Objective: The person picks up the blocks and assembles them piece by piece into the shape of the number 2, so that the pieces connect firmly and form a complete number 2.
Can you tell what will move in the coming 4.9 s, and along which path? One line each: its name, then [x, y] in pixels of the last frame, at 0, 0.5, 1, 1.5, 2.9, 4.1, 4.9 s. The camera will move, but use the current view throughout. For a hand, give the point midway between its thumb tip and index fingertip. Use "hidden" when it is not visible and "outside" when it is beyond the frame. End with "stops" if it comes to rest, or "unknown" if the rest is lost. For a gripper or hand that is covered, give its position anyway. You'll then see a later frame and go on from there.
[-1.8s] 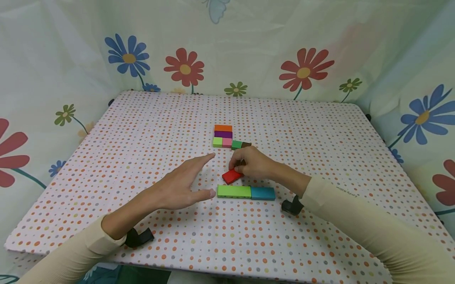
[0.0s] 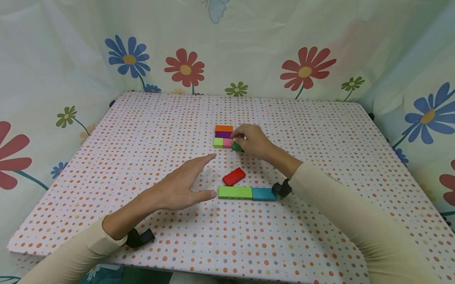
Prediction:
orange rectangular block: [224, 129] [224, 129] [224, 129] [224, 129] [222, 129] [238, 128] [250, 131]
right hand: [243, 139] [242, 131] [238, 129] [237, 129] [235, 131] [251, 127] [264, 128]

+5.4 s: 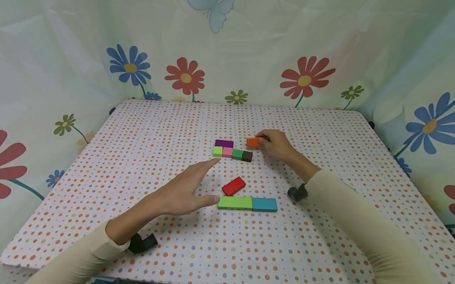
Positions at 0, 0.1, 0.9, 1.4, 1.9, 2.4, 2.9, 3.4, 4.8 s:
orange rectangular block: [254, 143] [255, 143] [262, 151] [262, 159] [257, 165] [256, 169] [253, 173] [251, 172] [248, 175]
right hand: [268, 138] [269, 138] [277, 146] [277, 153] [271, 159] [268, 162] [265, 165] [263, 168] [261, 171]

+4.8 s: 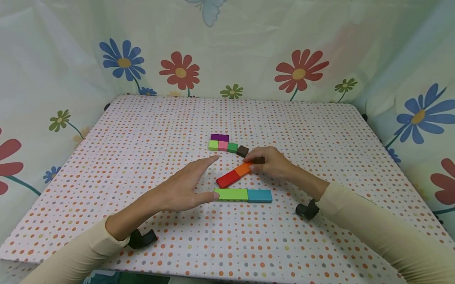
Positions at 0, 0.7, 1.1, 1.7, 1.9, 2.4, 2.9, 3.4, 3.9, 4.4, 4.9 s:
dark brown cube: [242, 151] [242, 151] [242, 151] [242, 151] [242, 151] [241, 150] [244, 150] [249, 152] [252, 153] stops
left hand: [229, 175] [228, 184] stops
right hand: [257, 165] [257, 157] [255, 149] [251, 149] [250, 149] [250, 150] [253, 150] [259, 150] [262, 152] stops

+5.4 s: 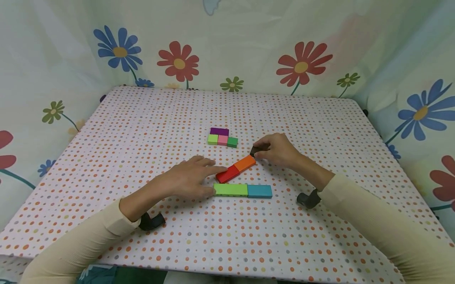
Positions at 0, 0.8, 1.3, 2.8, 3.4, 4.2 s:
right hand: [265, 151] [264, 152] [263, 151] [244, 143] stops

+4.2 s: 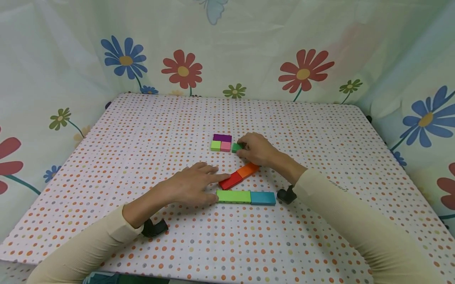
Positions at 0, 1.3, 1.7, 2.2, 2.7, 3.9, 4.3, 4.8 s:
dark green cube: [237, 148] [244, 147] [246, 147] [248, 147] [249, 147] [252, 148] [255, 148] [257, 149]
right hand: [247, 149] [254, 146] [256, 146] [258, 146] [260, 146] [264, 147] [265, 147] [268, 148]

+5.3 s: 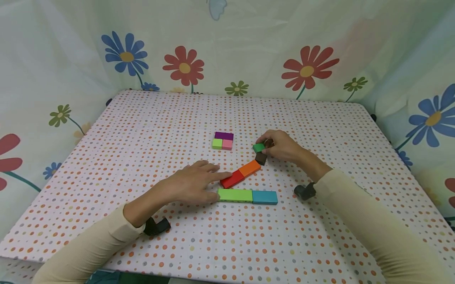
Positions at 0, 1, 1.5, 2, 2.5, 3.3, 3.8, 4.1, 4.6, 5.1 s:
right hand: [270, 147] [258, 137] [244, 142] [236, 145] [237, 146] [239, 146] [242, 147] [243, 147] stops

